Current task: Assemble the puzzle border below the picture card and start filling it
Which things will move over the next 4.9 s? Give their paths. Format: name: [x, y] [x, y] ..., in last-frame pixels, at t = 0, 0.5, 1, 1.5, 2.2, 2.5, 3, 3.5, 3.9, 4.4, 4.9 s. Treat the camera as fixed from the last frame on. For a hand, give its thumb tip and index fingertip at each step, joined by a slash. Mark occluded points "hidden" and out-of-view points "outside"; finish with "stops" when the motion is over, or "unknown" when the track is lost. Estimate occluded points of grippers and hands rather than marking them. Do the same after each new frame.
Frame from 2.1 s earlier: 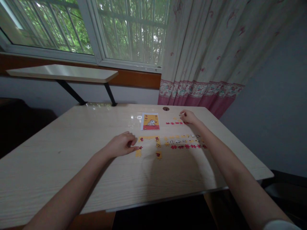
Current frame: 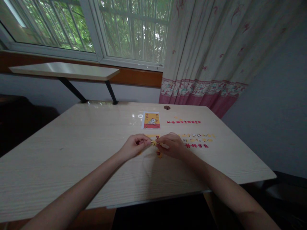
yellow puzzle piece with dark curved mark: [153, 144] [165, 134] [160, 148] [156, 147] [142, 132] [137, 140] [131, 153] stops
plain yellow puzzle piece: hidden hidden hidden hidden hidden hidden hidden hidden [176, 117] [177, 116] [169, 126]
left hand: [150, 142]/[150, 144] [136, 136]/[137, 137] [136, 137]/[137, 138] [144, 140]/[143, 141] [143, 134]/[141, 130] [137, 141]/[137, 139] [135, 150]/[131, 148] [138, 150]/[131, 147] [139, 147]/[132, 146] [140, 146]/[132, 146] [139, 144]/[132, 146]
right hand: [158, 145]/[156, 143] [168, 135]/[167, 134] [163, 147]/[162, 147] [159, 148]/[159, 146] [158, 142]/[156, 141] [160, 141]/[159, 142] [161, 141]/[159, 142] [176, 118]/[174, 118] [176, 118]/[175, 117] [177, 118]/[176, 118] [167, 127]/[167, 125]

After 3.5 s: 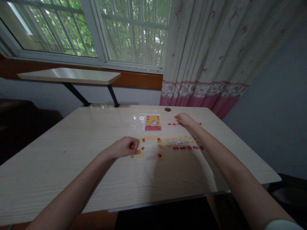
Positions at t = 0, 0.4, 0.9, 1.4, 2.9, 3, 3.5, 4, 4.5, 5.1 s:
plain yellow puzzle piece: hidden [177, 119] [178, 118] [170, 128] [151, 145] [152, 142] [153, 146] [132, 151] stops
left hand: [139, 152]/[132, 150] [141, 149]/[133, 148] [141, 148]/[134, 148] [141, 147]/[134, 148] [151, 147]/[148, 150] [149, 144]/[148, 147] [139, 143]/[133, 145] [128, 135]/[121, 139] [129, 136]/[122, 140] [139, 143]/[131, 145]
right hand: [177, 120]/[175, 120] [177, 120]/[176, 119] [178, 120]/[177, 120] [168, 129]/[168, 127] [154, 147]/[153, 144] [155, 146]/[154, 143] [155, 149]/[156, 147] [134, 153]/[136, 149] [151, 130]/[150, 131] [180, 121]/[184, 121]

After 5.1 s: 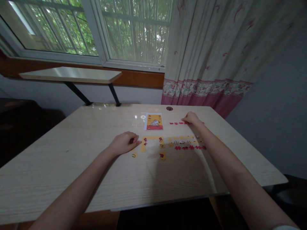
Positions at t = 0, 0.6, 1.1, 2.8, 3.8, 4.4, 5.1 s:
plain yellow puzzle piece: [183, 120] [184, 118] [174, 116] hidden hidden hidden hidden
left hand: [140, 142]/[133, 144] [134, 147]/[126, 145] [132, 145]/[124, 144] unknown
right hand: [182, 120]/[186, 120] [182, 121]/[184, 123] [174, 118]/[172, 117] [160, 165]/[159, 166] [160, 166]/[159, 167] [163, 162]/[161, 158] [164, 163]/[164, 151]

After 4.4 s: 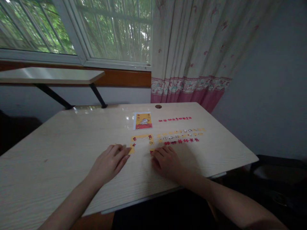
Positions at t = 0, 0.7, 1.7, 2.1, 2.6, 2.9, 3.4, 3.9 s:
left hand: [128, 157]/[130, 150] [128, 156]/[129, 151] [129, 157]/[131, 150] [130, 157]/[131, 150] [130, 156]/[131, 149] [130, 157]/[131, 150] [115, 157]/[117, 154] [125, 156]/[126, 152]
right hand: [154, 159]/[152, 155] [154, 159]/[154, 148] [154, 159]/[152, 153] stops

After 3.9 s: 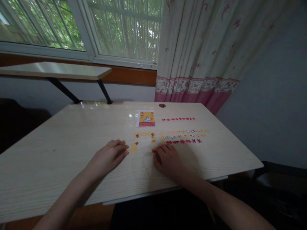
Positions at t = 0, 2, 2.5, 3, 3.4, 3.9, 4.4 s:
yellow puzzle piece with dark curved mark: [127, 151] [136, 137] [136, 138] [137, 140] [154, 125] [161, 123] [160, 127]
right hand: [156, 155]/[154, 152] [138, 136]/[138, 138] [140, 138]/[139, 137] [139, 142]/[139, 139] [156, 127]/[156, 125] [162, 125]/[163, 124] [161, 128]/[162, 126]

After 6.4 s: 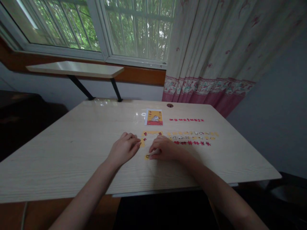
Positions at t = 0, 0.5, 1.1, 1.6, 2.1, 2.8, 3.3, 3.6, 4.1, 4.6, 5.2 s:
yellow puzzle edge piece: [143, 142] [143, 142] [143, 142] [143, 142] [143, 142] [143, 142] [142, 146] [140, 147] [142, 147] [142, 147] [153, 130]
left hand: [139, 143]/[140, 142] [141, 146]/[143, 145] [141, 147]/[143, 146] [142, 147]/[143, 146] [142, 148]/[143, 147] [142, 148]/[143, 147] [140, 149]/[140, 149] [138, 151]/[139, 151] [139, 153]/[139, 154] [139, 153]/[139, 155] [139, 151]/[140, 152]
right hand: [150, 159]/[151, 154] [148, 140]/[148, 138] [146, 142]/[146, 141] [146, 141]/[146, 141] [147, 141]/[145, 140] [147, 138]/[146, 138] [149, 139]/[148, 139] [147, 159]/[148, 154] [143, 150]/[142, 145] [144, 149]/[144, 146] [155, 129]/[152, 128]

